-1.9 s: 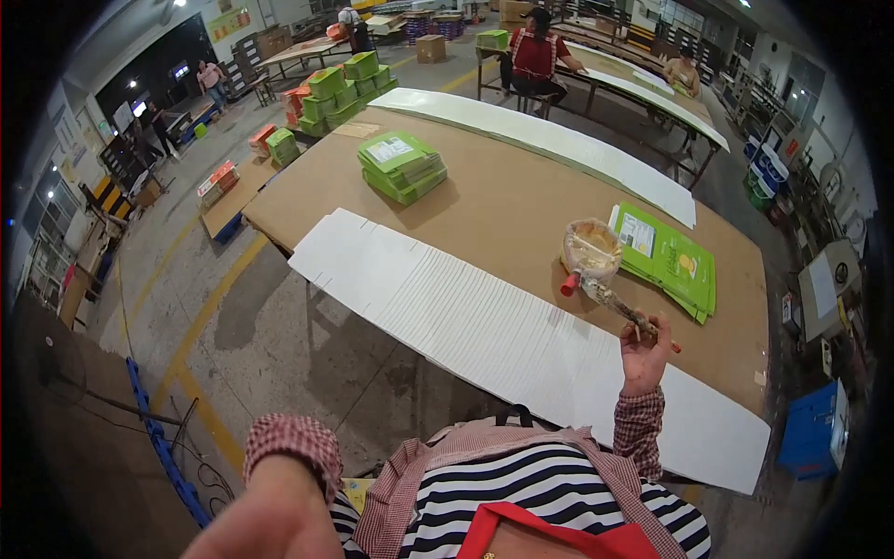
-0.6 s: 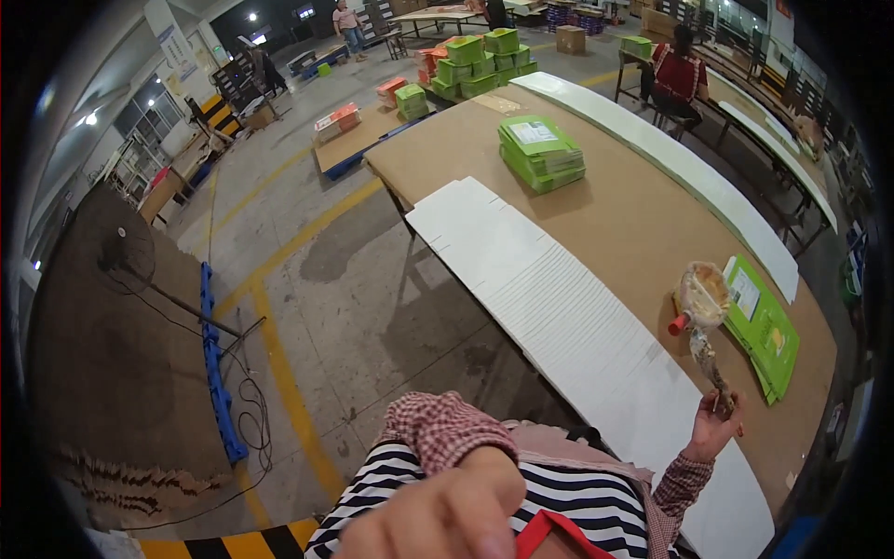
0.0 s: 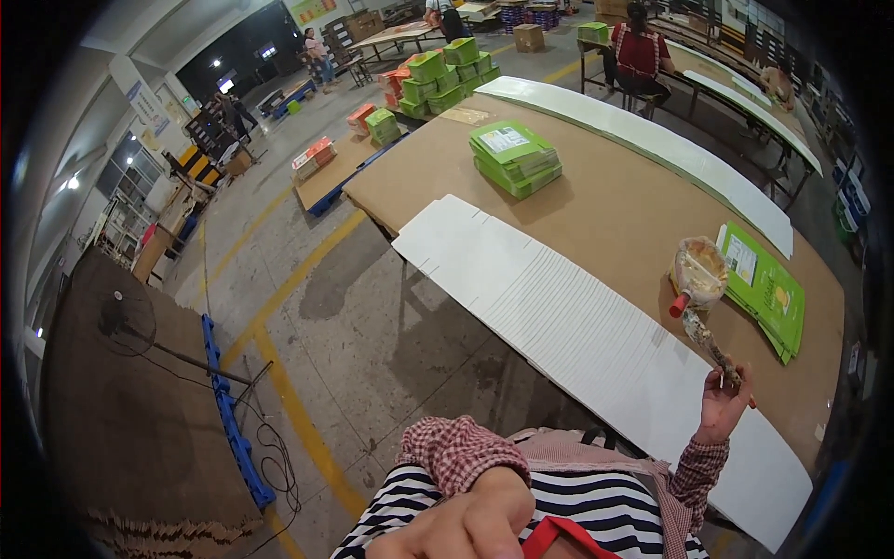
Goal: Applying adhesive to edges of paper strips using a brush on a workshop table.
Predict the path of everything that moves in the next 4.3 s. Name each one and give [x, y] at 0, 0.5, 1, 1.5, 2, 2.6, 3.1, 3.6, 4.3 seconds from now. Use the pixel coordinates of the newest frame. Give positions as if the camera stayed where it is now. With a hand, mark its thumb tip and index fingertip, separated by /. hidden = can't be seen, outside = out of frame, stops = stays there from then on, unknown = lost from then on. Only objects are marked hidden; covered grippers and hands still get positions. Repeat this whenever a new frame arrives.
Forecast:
wide glue brush: [714, 349] [730, 354] [755, 424] [745, 428] [743, 407] [707, 252] [672, 255] [688, 252] [688, 254]
plastic-lined glue pot with red handle: [700, 271] [700, 271] [705, 277] [700, 275] [679, 270] [658, 266] stops
left hand: outside [466, 529]/[440, 524] [691, 320]/[682, 296] [687, 279]/[678, 279] [655, 246]/[649, 246] [583, 316]/[583, 291] [440, 436]/[428, 422] [444, 445]/[430, 434] [451, 434]/[439, 427]
right hand: [748, 369]/[741, 367] [762, 381]/[756, 378] [775, 455]/[768, 450] [761, 460]/[754, 452] [755, 435]/[753, 425] [710, 245]/[710, 245] [672, 247]/[678, 252] [695, 237]/[696, 239] [702, 241]/[702, 243]

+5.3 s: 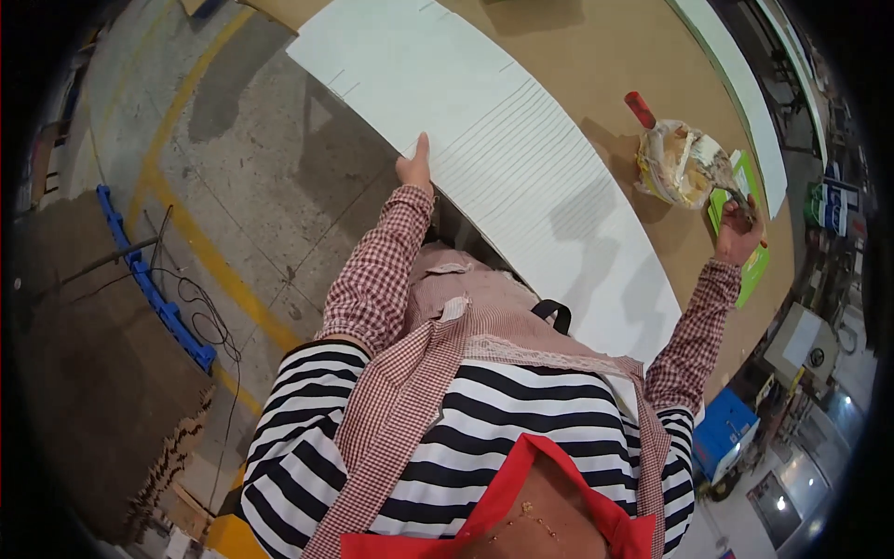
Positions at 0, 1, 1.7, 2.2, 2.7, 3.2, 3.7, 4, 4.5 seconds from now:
wide glue brush: [728, 182] [633, 295] [583, 242] [564, 173] [642, 319] [548, 148] [555, 146] [581, 180] [553, 140]
left hand: [424, 135]/[409, 152] [413, 126]/[402, 140] [421, 129]/[407, 145] [420, 127]/[401, 142] [414, 124]/[398, 138] [427, 132]/[414, 146] stops
right hand: [752, 209]/[746, 196] [639, 294]/[641, 298] [592, 250]/[596, 248] [586, 182]/[586, 183] [652, 312]/[653, 316] [561, 151]/[566, 155] [572, 150]/[576, 152] [588, 171]/[592, 174] [565, 134]/[570, 138]

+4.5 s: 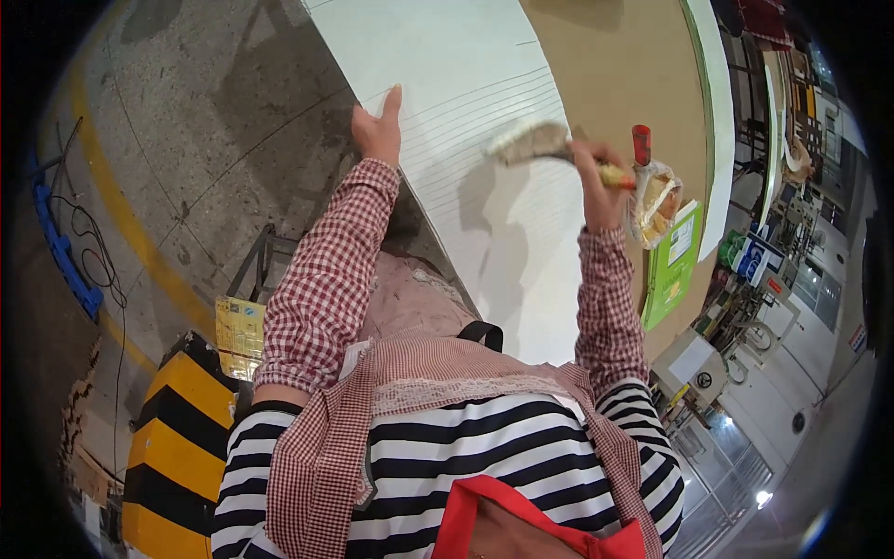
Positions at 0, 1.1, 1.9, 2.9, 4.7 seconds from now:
wide glue brush: [556, 148] [550, 139] [543, 98] [525, 97] [481, 103]
right hand: [574, 149]/[576, 154] [566, 134]/[568, 139] [566, 106]/[568, 111] [542, 105]/[548, 109] [496, 105]/[504, 110]

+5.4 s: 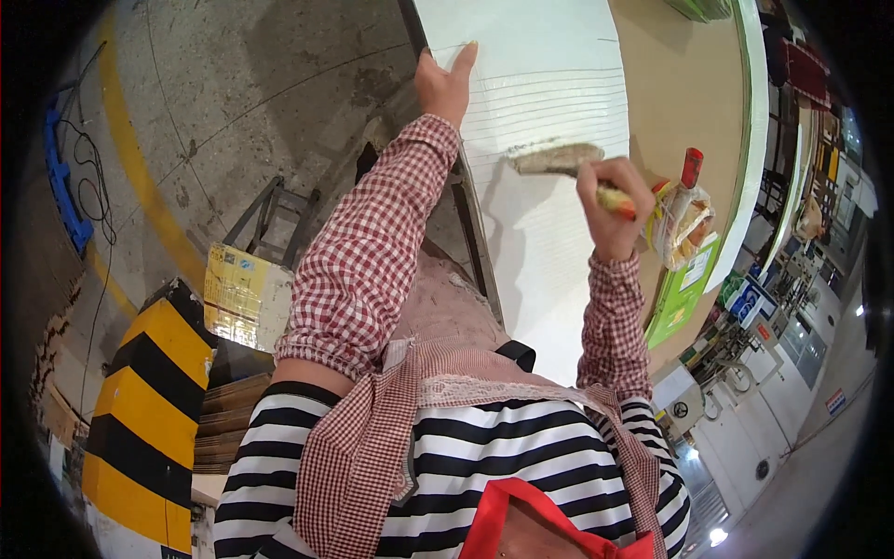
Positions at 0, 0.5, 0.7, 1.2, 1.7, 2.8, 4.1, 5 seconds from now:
wide glue brush: [573, 168] [576, 146] [562, 129] [604, 107] [634, 239] [631, 154] [619, 258] [634, 121]
left hand: [475, 47]/[452, 51] [477, 47]/[453, 49] [476, 48]/[450, 53] [451, 51]/[423, 57] [444, 88]/[417, 81] [450, 88]/[440, 87] [435, 84]/[421, 82] [454, 86]/[448, 87]
right hand: [586, 159]/[594, 164] [583, 152]/[590, 156] [571, 144]/[580, 147] [615, 120]/[621, 127] [658, 258]/[657, 249] [647, 168]/[643, 163] [635, 254]/[632, 255] [651, 136]/[646, 139]

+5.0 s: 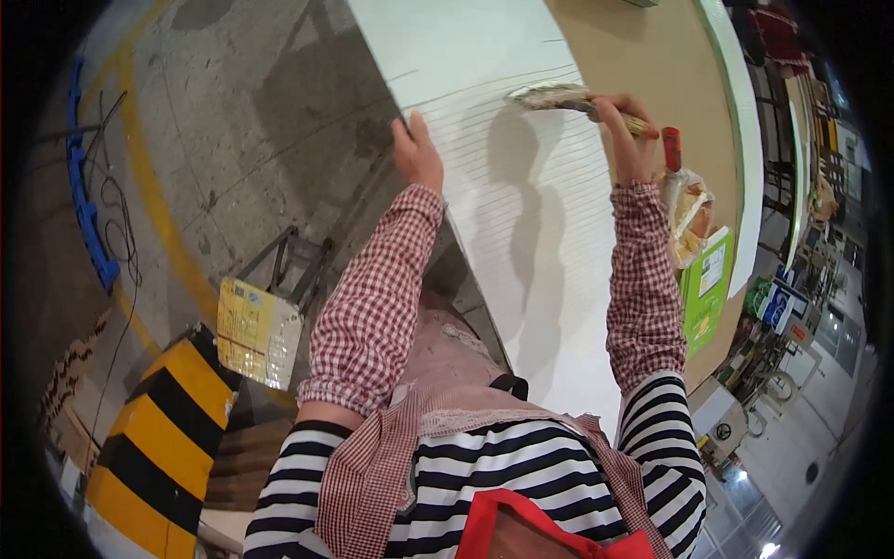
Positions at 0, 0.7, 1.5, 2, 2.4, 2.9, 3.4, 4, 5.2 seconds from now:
wide glue brush: [580, 105] [511, 137] [537, 198] [548, 237] [560, 301] [570, 315] [582, 318] [651, 306] [605, 298]
left hand: [413, 115]/[412, 120] [448, 193]/[445, 181] [450, 189]/[443, 181] [447, 187]/[446, 184] [441, 197]/[433, 188] [461, 237]/[447, 221] [453, 233]/[437, 218] [449, 232]/[432, 217] [447, 237]/[425, 223]
right hand: [600, 115]/[598, 120] [525, 143]/[532, 143] [549, 209]/[555, 209] [561, 251]/[566, 252] [569, 304]/[573, 304] [576, 310]/[582, 310] [593, 325]/[595, 326] [681, 329]/[675, 312] [618, 293]/[613, 291]

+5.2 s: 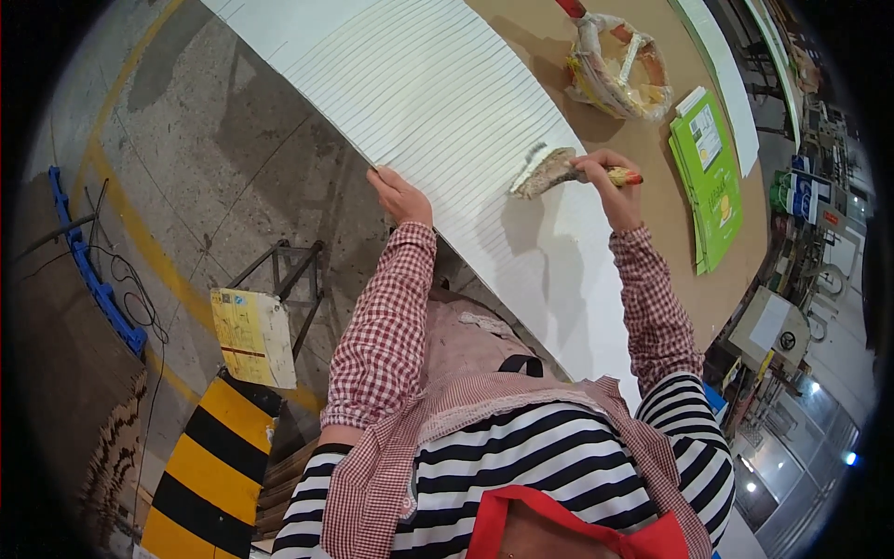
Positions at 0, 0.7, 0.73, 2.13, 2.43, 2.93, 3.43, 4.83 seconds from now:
wide glue brush: [570, 170] [569, 153] [569, 157] [557, 144] [515, 77] [518, 98] [531, 198] [560, 276]
left hand: [380, 167]/[366, 168] [378, 164]/[366, 164] [378, 164]/[367, 164] [378, 165]/[371, 163] [383, 164]/[374, 161] [398, 183]/[388, 176] [428, 198]/[423, 196] [425, 199]/[429, 195]
right hand: [582, 158]/[577, 160] [595, 157]/[587, 159] [591, 159]/[584, 161] [561, 121]/[562, 130] [531, 78]/[535, 89] [531, 104]/[536, 106] [540, 197]/[547, 199] [571, 280]/[574, 280]

